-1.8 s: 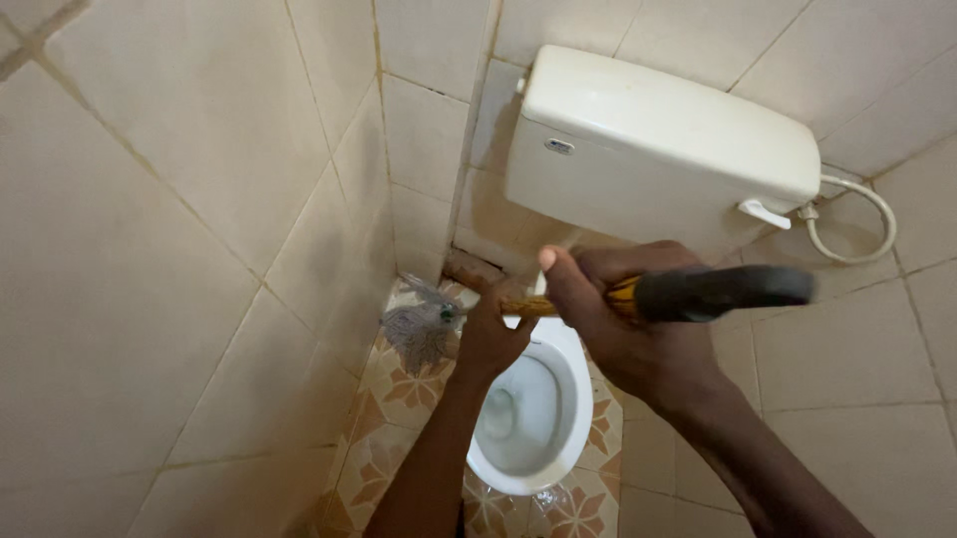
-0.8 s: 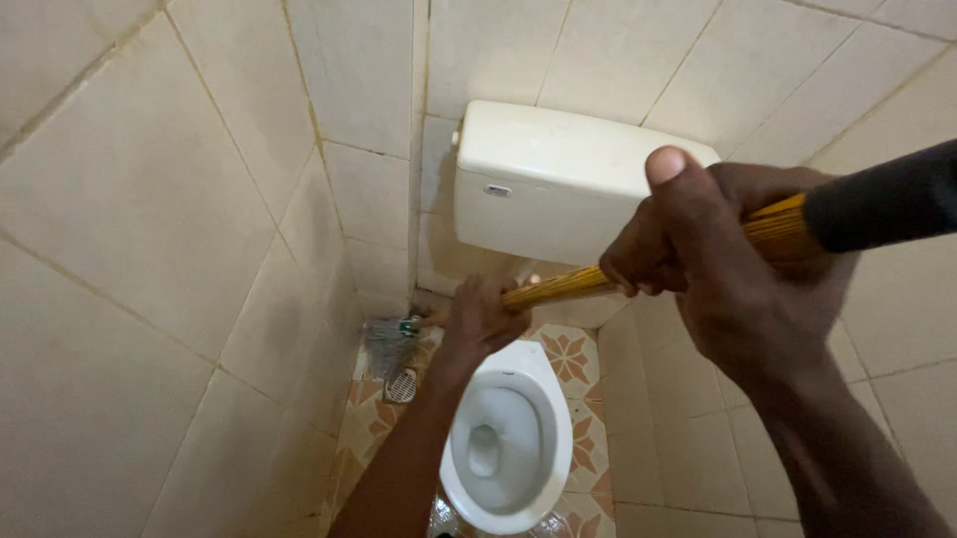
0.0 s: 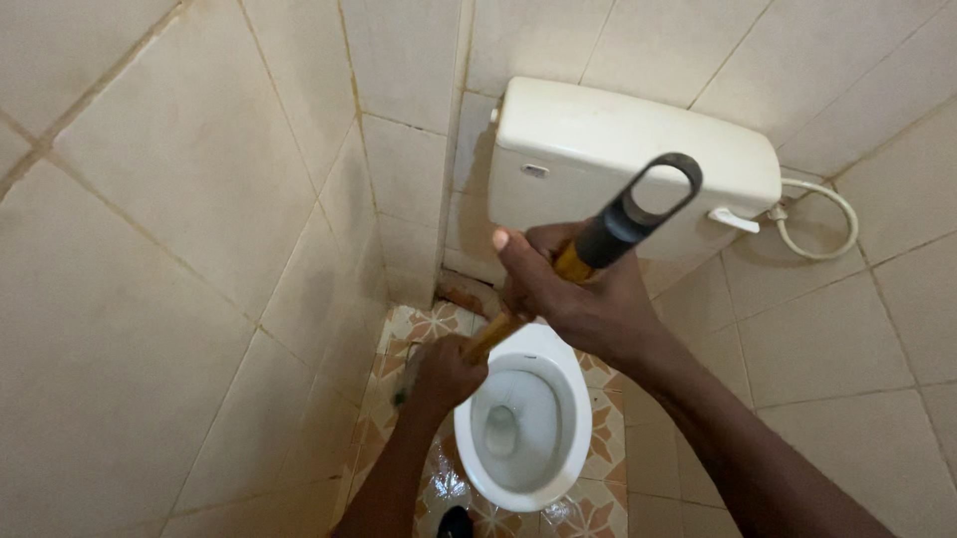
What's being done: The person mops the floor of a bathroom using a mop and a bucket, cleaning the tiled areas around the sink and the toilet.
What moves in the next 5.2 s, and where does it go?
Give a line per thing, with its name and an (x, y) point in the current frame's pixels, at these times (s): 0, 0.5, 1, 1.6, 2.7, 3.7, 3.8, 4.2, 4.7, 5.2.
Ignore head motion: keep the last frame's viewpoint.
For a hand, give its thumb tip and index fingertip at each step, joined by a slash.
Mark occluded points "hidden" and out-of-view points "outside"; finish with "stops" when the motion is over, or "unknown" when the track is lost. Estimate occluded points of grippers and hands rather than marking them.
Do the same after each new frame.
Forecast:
string mop with wood-grain handle: (481, 342) (468, 351) (477, 391) (497, 510) outside outside outside outside outside outside
left hand: (483, 356)/(471, 352) (469, 354)/(453, 342) (472, 391)/(467, 380) (483, 495)/(474, 484) outside unknown
right hand: (500, 239)/(525, 304) (492, 271)/(532, 325) (514, 329)/(544, 383) (549, 435)/(589, 492) outside outside outside unknown

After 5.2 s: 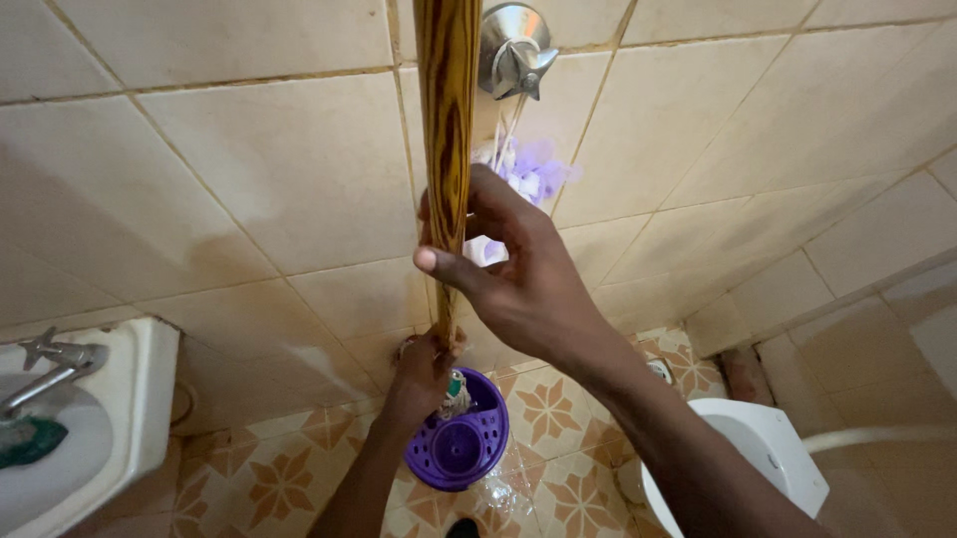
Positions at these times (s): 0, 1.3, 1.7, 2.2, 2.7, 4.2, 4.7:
string mop with wood-grain handle: (447, 291) (496, 296) (508, 322) (512, 316) (482, 311) (474, 294) (496, 297)
left hand: (455, 347)/(459, 337) (436, 378)/(442, 353) (437, 375)/(445, 356) (446, 371)/(448, 361) (454, 363)/(450, 357) (467, 359)/(450, 330) (452, 378)/(450, 354)
right hand: (421, 261)/(428, 208) (504, 310)/(494, 297) (516, 331)/(506, 324) (515, 329)/(505, 317) (486, 331)/(477, 316) (476, 299)/(467, 275) (486, 303)/(488, 296)

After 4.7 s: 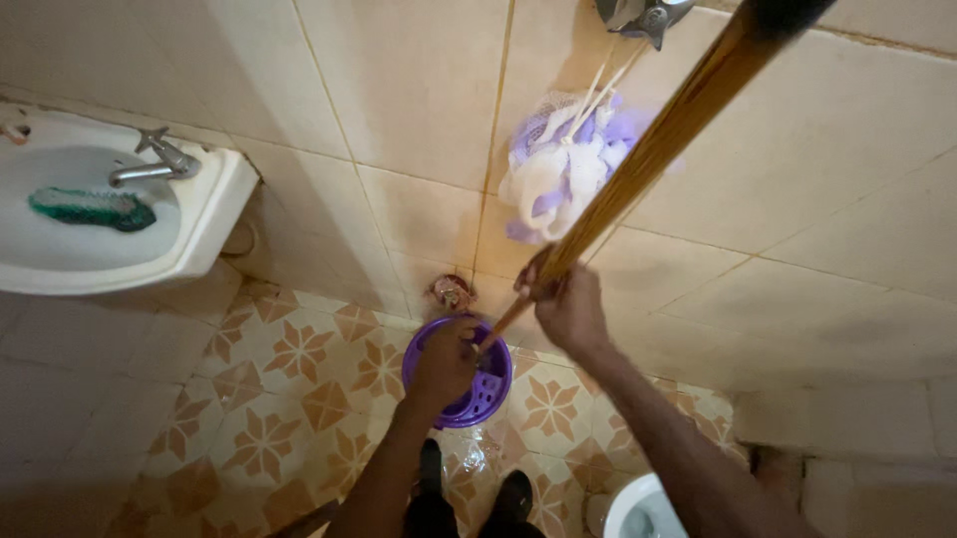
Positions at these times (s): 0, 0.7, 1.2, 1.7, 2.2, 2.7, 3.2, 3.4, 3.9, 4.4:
string mop with wood-grain handle: (538, 285) (539, 303) (521, 271) (522, 267) (561, 265) (538, 283) (377, 256) (323, 268) (276, 286) (331, 309)
left hand: (467, 348)/(474, 324) (436, 361)/(439, 334) (439, 361)/(441, 337) (456, 355)/(459, 331) (534, 310)/(515, 284) (521, 302)/(516, 277) (336, 308)/(334, 281) (286, 343)/(287, 312) (258, 372)/(257, 339) (372, 362)/(338, 334)
right hand: (525, 288)/(530, 282) (516, 311)/(525, 300) (523, 274)/(522, 254) (519, 266)/(523, 249) (659, 155)/(728, 71) outside (465, 167)/(482, 120) (347, 203)/(365, 160) (247, 244)/(252, 206) (354, 273)/(347, 261)

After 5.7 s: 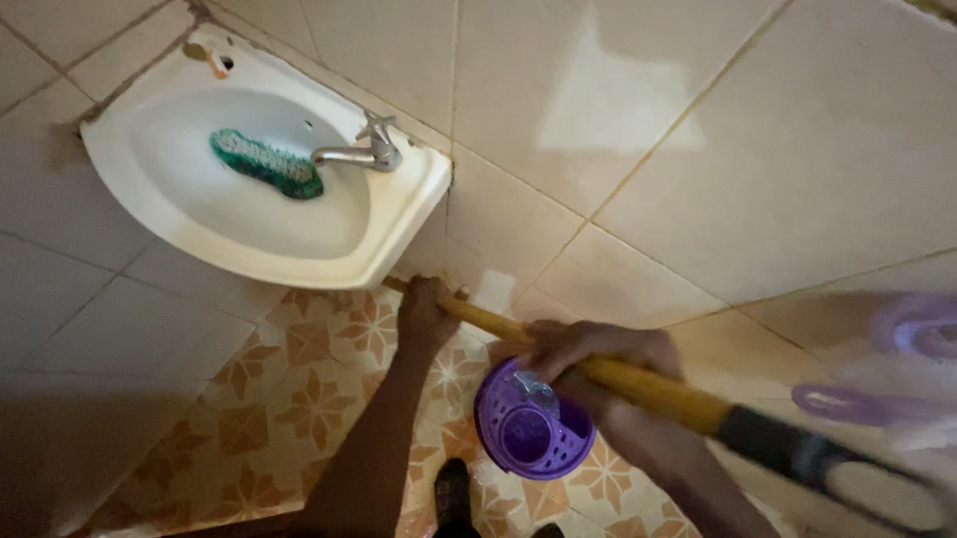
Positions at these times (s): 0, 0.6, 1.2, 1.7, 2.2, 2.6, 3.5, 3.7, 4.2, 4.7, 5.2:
string mop with wood-grain handle: (478, 317) (551, 357) (450, 342) (403, 417) (460, 388) (551, 378) outside outside outside outside outside
wooden plank door: (217, 529) (217, 529) (217, 529) (217, 529) (217, 529) (217, 529) outside outside outside outside outside
left hand: (466, 296)/(447, 302) (541, 356)/(533, 346) (424, 343)/(415, 341) (382, 422)/(371, 428) (437, 360)/(435, 348) (535, 366)/(522, 357) outside outside (478, 513)/(430, 478) outside/(600, 535) outside
right hand: (550, 375)/(540, 376) (652, 350)/(651, 345) (523, 362)/(513, 354) (470, 384)/(481, 380) (626, 357)/(623, 425) (756, 401)/(747, 458) outside outside outside outside outside

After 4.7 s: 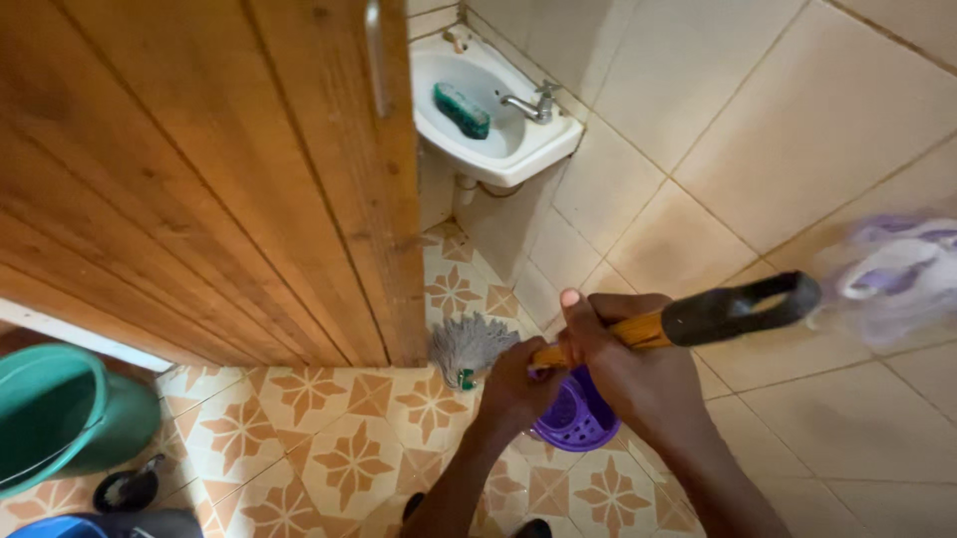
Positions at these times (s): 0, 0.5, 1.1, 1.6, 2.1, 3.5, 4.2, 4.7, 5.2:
string mop with wood-grain handle: (541, 359) (470, 361) (337, 361) (330, 351) (343, 362) (400, 390) (481, 384) (361, 379) (353, 382)
wooden plank door: (224, 194) (224, 194) (224, 194) (284, 197) (260, 212) stops
left hand: (567, 372)/(550, 365) (500, 359)/(492, 369) (363, 361)/(354, 360) (327, 262)/(243, 209) (367, 413)/(387, 362) (413, 381)/(415, 392) (511, 400)/(494, 396) (378, 393)/(376, 390) (366, 391)/(365, 395)
right hand: (567, 289)/(568, 345) (502, 304)/(498, 345) (336, 329)/(343, 361) (367, 318)/(382, 360) (386, 326)/(386, 359) (453, 358)/(445, 377) (543, 338)/(536, 350) (413, 329)/(411, 362) (383, 306)/(390, 337)

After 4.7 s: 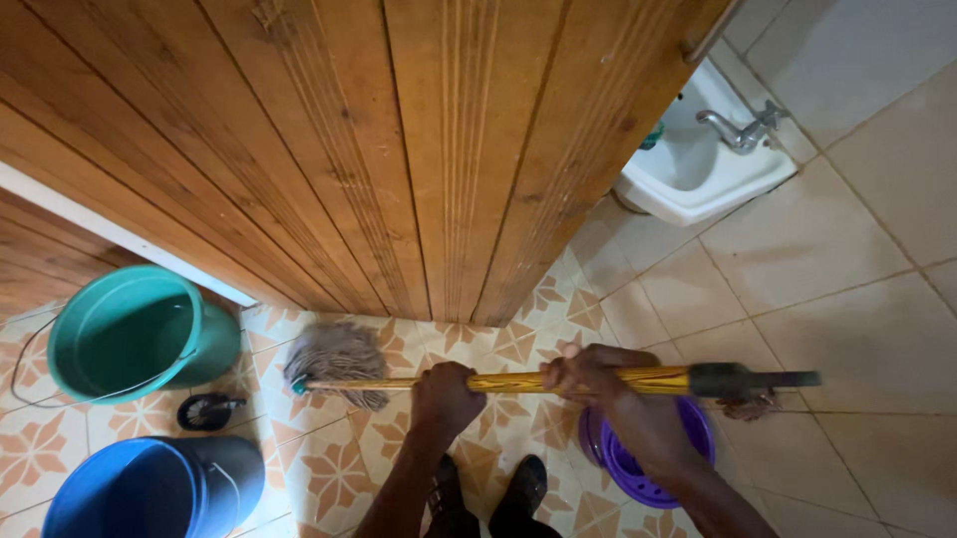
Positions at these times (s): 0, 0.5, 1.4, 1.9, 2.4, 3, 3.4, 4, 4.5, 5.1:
string mop with wood-grain handle: (481, 383) (473, 385) (704, 306) (741, 271) (702, 334) (761, 441) (902, 514) outside outside outside
left hand: (480, 390)/(476, 385) (469, 388)/(465, 390) (661, 311)/(651, 321) (727, 309)/(718, 282) (657, 348)/(631, 340) (691, 445)/(667, 445) (820, 510)/(779, 501) outside outside outside
right hand: (578, 351)/(571, 387) (537, 316)/(543, 353) (826, 218)/(828, 272) (803, 228)/(825, 268) (847, 265)/(826, 310) (935, 386)/(928, 437) outside outside outside outside

